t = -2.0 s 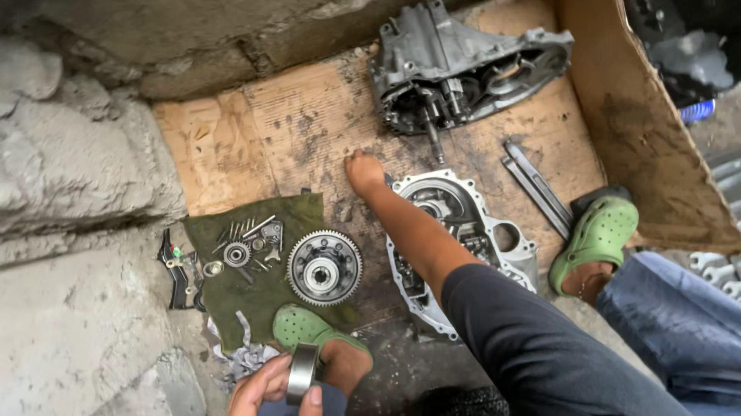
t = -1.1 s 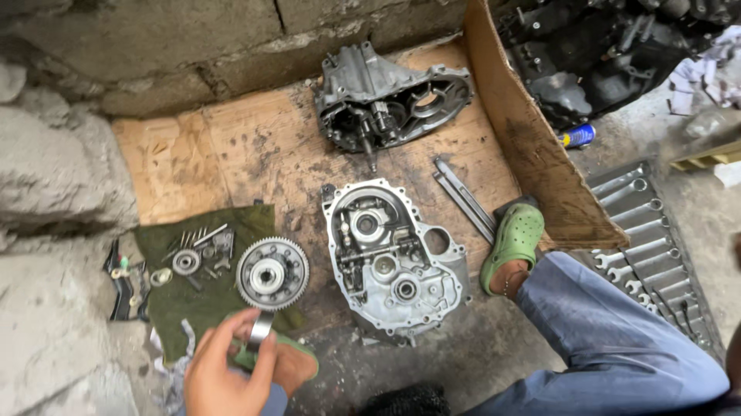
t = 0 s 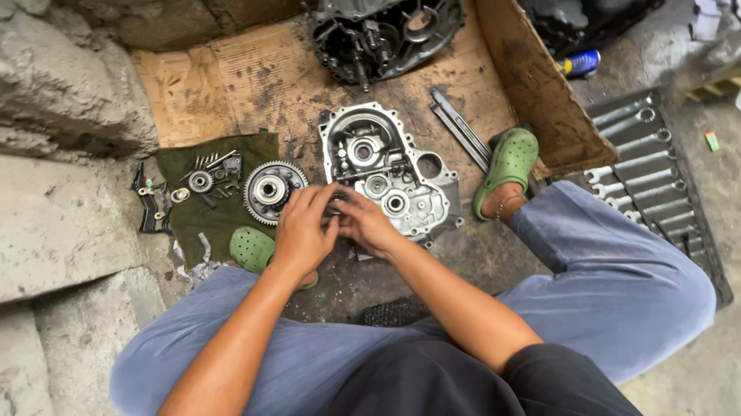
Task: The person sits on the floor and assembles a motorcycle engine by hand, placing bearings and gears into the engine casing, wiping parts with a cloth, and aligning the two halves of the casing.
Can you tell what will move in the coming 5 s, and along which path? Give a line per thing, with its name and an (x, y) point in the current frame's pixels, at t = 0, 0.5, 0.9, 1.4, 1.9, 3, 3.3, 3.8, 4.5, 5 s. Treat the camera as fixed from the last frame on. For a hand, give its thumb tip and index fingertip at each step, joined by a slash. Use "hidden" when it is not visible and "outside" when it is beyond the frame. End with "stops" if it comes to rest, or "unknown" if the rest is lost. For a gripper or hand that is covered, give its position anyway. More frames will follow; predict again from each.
steel roller bearing: (335, 208) (311, 215) (281, 208) (262, 229) (278, 223) (258, 231) (264, 236) (264, 217) (264, 216) (196, 249)
left hand: (335, 218)/(335, 182) (310, 233)/(294, 194) (300, 225)/(288, 196) (278, 240)/(294, 217) (276, 242)/(268, 200) (234, 206)/(273, 233) (258, 216)/(281, 222) (267, 223)/(268, 208) (272, 220)/(273, 199) (188, 226)/(210, 229)
right hand: (342, 202)/(332, 187) (321, 223)/(308, 177) (307, 221)/(310, 167) (281, 300)/(285, 208) (335, 188)/(284, 179) (284, 282)/(261, 237) (281, 269)/(250, 233) (300, 294)/(263, 231) (301, 301)/(267, 239) (230, 273)/(184, 239)

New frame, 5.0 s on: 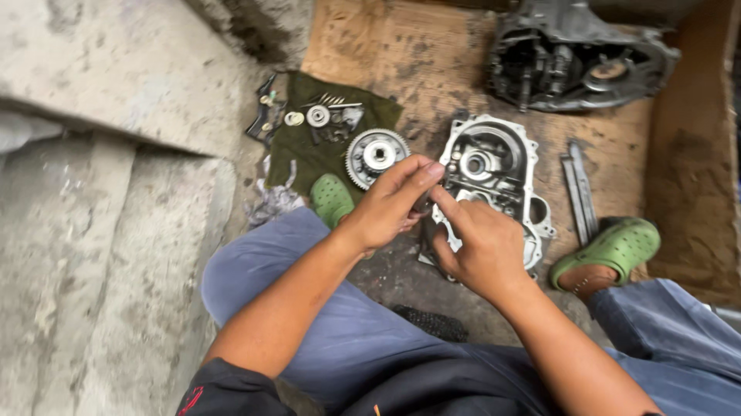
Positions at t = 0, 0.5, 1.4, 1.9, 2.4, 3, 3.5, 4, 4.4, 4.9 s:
steel roller bearing: (424, 196) (170, 102) (145, 65) (120, 108) (247, 136) (449, 122) (457, 165) (466, 167) (473, 187) (505, 206)
grey-white rag: (273, 199) (269, 188) (261, 168) (205, 105) (488, 166) outside (520, 187) (504, 224) (511, 224) (497, 229)
left hand: (434, 173)/(439, 184) (148, 87)/(175, 86) (85, 41)/(160, 37) (60, 106)/(128, 85) (205, 136)/(266, 139) (428, 102)/(463, 134) (448, 148)/(469, 152) (460, 147)/(480, 153) (470, 168)/(483, 175) (499, 189)/(510, 189)
right hand: (433, 233)/(430, 183) (281, 138)/(276, 138) (229, 183)/(226, 180) (247, 129)/(233, 124) unknown

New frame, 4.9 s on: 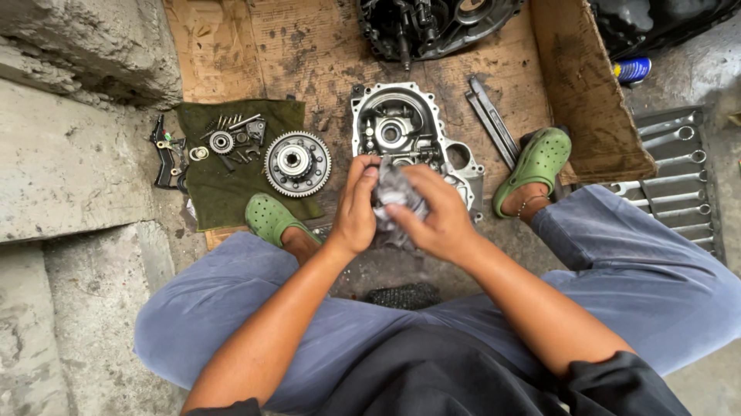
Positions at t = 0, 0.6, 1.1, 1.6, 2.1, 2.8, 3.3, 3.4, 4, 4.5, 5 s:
steel roller bearing: (379, 185) (384, 189) (378, 182) (372, 176) (367, 170) (383, 171) (374, 162) (351, 155) (339, 147) (327, 140) (310, 138)
grey-white rag: (398, 202) (424, 251) (403, 174) (383, 178) (410, 189) (424, 163) (408, 182) (416, 171) (323, 134) (344, 122) (343, 149)
left hand: (363, 171)/(379, 165) (408, 201)/(387, 156) (374, 126)/(381, 135) (350, 136)/(373, 148) (397, 182)/(365, 141) (403, 171)/(383, 159) (382, 170)/(375, 138) (356, 161)/(360, 138) (285, 113)/(319, 109) (309, 130)/(322, 141) (310, 117)/(311, 141)
right hand: (394, 207)/(398, 178) (436, 224)/(394, 202) (416, 187)/(398, 155) (406, 205)/(400, 182) (419, 192)/(396, 165) (419, 166)/(411, 144) (432, 133)/(411, 125) (449, 123)/(434, 109) (318, 152)/(324, 118) (340, 108)/(335, 95) (329, 151)/(326, 132)

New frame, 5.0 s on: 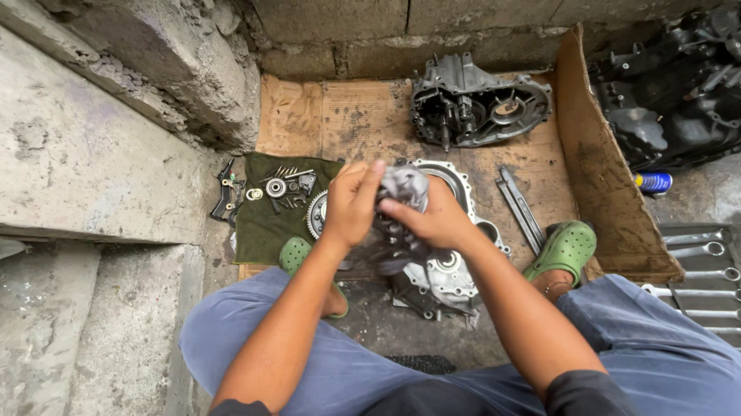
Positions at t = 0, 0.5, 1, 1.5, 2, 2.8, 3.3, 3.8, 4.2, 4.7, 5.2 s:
steel roller bearing: (377, 190) (364, 185) (374, 210) (340, 195) (366, 189) (363, 177) (365, 176) (382, 194) (367, 186) (361, 193) (369, 204)
grey-white rag: (401, 202) (389, 186) (405, 180) (406, 215) (408, 207) (409, 187) (408, 185) (415, 178) (411, 186) stops
left hand: (383, 173)/(377, 192) (329, 157)/(356, 178) (342, 167)/(372, 186) (325, 151)/(340, 192) (337, 170)/(367, 176) (335, 155)/(361, 160) (341, 153)/(364, 166) (371, 158)/(386, 187) (346, 152)/(365, 168) (335, 159)/(362, 174) (353, 167)/(369, 177)
right hand: (390, 202)/(389, 187) (379, 184)/(368, 177) (405, 186)/(405, 161) (392, 222)/(397, 196) (374, 212)/(391, 187) (378, 192)/(392, 172) (375, 192)/(383, 173) (395, 202)/(396, 178) (386, 190)/(389, 170) (377, 199)/(384, 177) (380, 203)/(384, 182)

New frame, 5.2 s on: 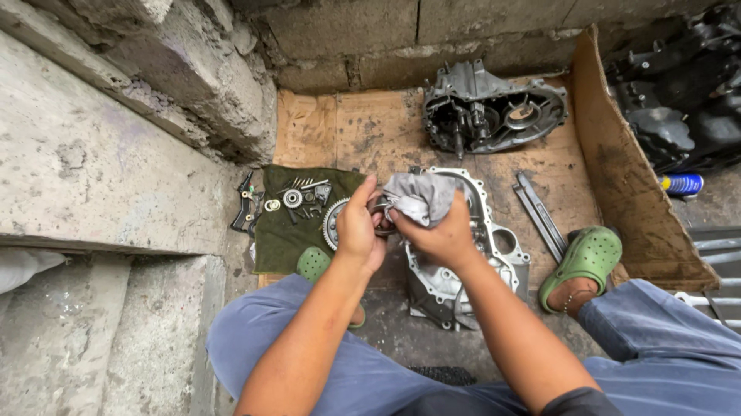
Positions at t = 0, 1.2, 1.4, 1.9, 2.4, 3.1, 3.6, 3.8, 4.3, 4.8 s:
steel roller bearing: (383, 215) (398, 207) (402, 208) (412, 211) (421, 213) (384, 186) (410, 225) (415, 236) hidden hidden
grey-white rag: (419, 200) (434, 210) (424, 231) (411, 235) (447, 233) (431, 218) (457, 216) (445, 222) (434, 241) (433, 243)
left hand: (368, 180)/(383, 189) (390, 188)/(404, 205) (395, 210)/(407, 218) (382, 197)/(394, 202) (407, 194)/(417, 197) (358, 153)/(364, 192) (397, 182)/(399, 215) (395, 199)/(401, 227) (377, 205)/(393, 229) (387, 195)/(401, 223)
right hand: (394, 214)/(397, 194) (408, 224)/(410, 202) (403, 247)/(406, 227) (384, 242)/(387, 224) (413, 237)/(420, 220) (415, 214)/(423, 197) (455, 229)/(455, 203) (434, 227)/(431, 200) (409, 255)/(421, 217) (402, 249)/(412, 222)

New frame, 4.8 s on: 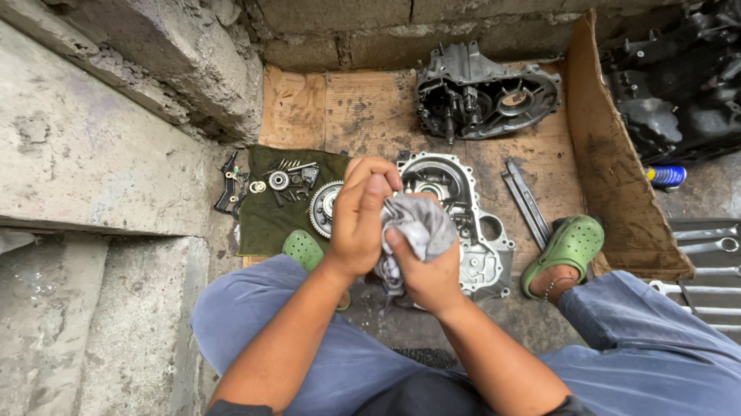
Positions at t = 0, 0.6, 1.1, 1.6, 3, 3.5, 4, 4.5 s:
steel roller bearing: hidden (324, 195) (327, 200) (300, 210) (485, 197) (564, 174) (518, 218) (498, 206)
grey-white rag: (417, 229) (639, 138) outside hidden (620, 167) stops
left hand: (371, 178)/(385, 207) (311, 179)/(313, 186) (325, 188)/(318, 180) (296, 201)/(291, 191) (483, 229)/(473, 146) (339, 143)/(444, 130) (508, 258)/(511, 189) (493, 241)/(488, 176)
right hand: (386, 235)/(397, 207) (614, 150)/(630, 134) (607, 180)/(635, 166) unknown

